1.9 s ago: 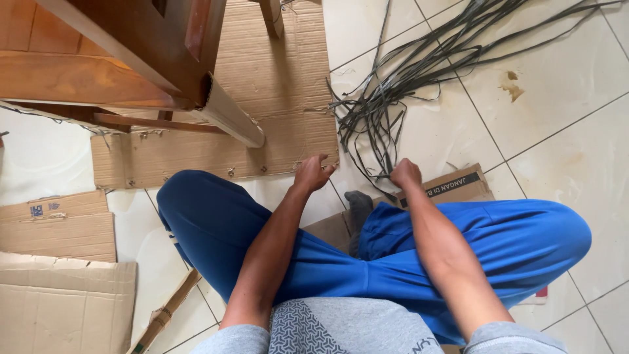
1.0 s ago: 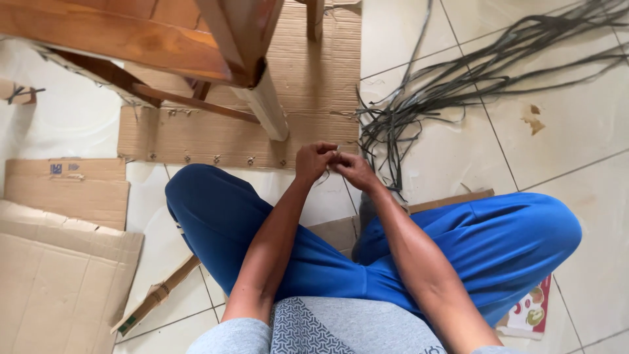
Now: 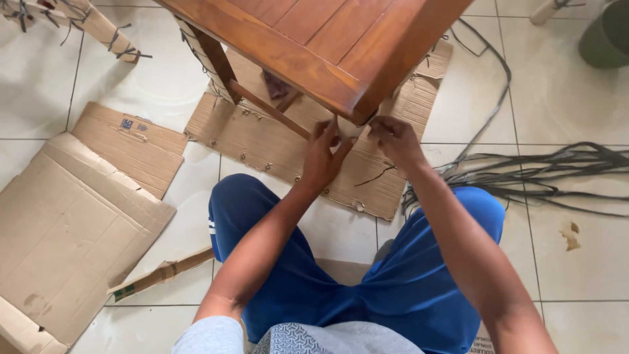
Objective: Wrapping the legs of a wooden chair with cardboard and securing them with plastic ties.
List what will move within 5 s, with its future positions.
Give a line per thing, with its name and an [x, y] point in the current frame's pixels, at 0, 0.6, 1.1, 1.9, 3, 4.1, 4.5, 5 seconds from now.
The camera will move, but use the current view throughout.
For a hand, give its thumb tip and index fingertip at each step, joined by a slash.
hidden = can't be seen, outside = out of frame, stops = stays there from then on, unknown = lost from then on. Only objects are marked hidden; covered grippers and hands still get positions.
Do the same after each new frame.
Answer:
short black plastic tie: [385, 157] [365, 167] [357, 150] [347, 143] [339, 149] stops
left hand: [355, 140]/[337, 115] [326, 138]/[328, 110] [327, 133]/[329, 129] [329, 141]/[332, 145] [333, 143]/[332, 144] [342, 165]/[342, 169] [337, 148]/[333, 153] [340, 152]/[338, 158]
right hand: [374, 128]/[370, 123] [336, 139]/[352, 132] [341, 147]/[357, 143] [368, 147]/[359, 131] [345, 154]/[345, 154] [338, 149]/[347, 151] [342, 151]/[347, 152] [344, 156]/[340, 148]

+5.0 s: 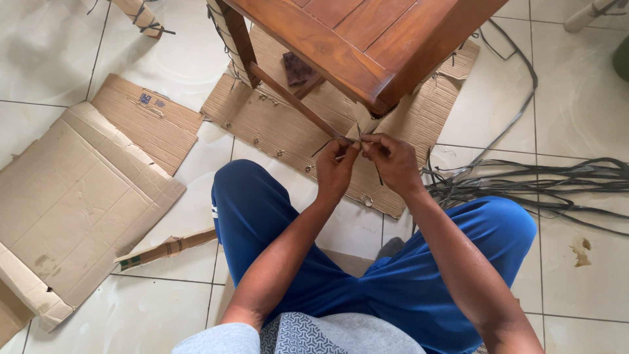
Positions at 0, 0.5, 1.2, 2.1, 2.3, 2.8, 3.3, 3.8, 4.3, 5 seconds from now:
short black plastic tie: [358, 141] [362, 134] [362, 132] [363, 136] [363, 136] [370, 127] [370, 124] [367, 124] stops
left hand: [360, 144]/[357, 150] [360, 139]/[361, 134] [364, 132]/[365, 135] [362, 148]/[358, 148] [359, 145]/[356, 150] [351, 125]/[349, 129] [347, 123]/[346, 128] [351, 143]/[356, 142] [348, 120]/[350, 129] [362, 125]/[360, 131]
right hand: [364, 148]/[361, 139] [369, 143]/[370, 141] [370, 141]/[371, 140] [375, 142]/[369, 140] [375, 143]/[369, 139] [390, 134]/[385, 130] [395, 129]/[391, 125] [375, 135]/[372, 127] [367, 134]/[360, 130] [366, 137]/[363, 138]

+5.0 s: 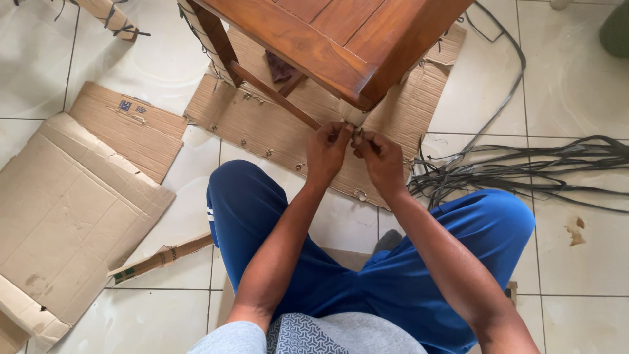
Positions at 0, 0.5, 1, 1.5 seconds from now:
left hand: [352, 128]/[351, 133] [352, 130]/[354, 135] [347, 143]/[345, 135] [350, 135]/[346, 132]
right hand: [357, 140]/[355, 141] [357, 141]/[359, 136] [354, 150]/[352, 141] [362, 154]/[364, 149]

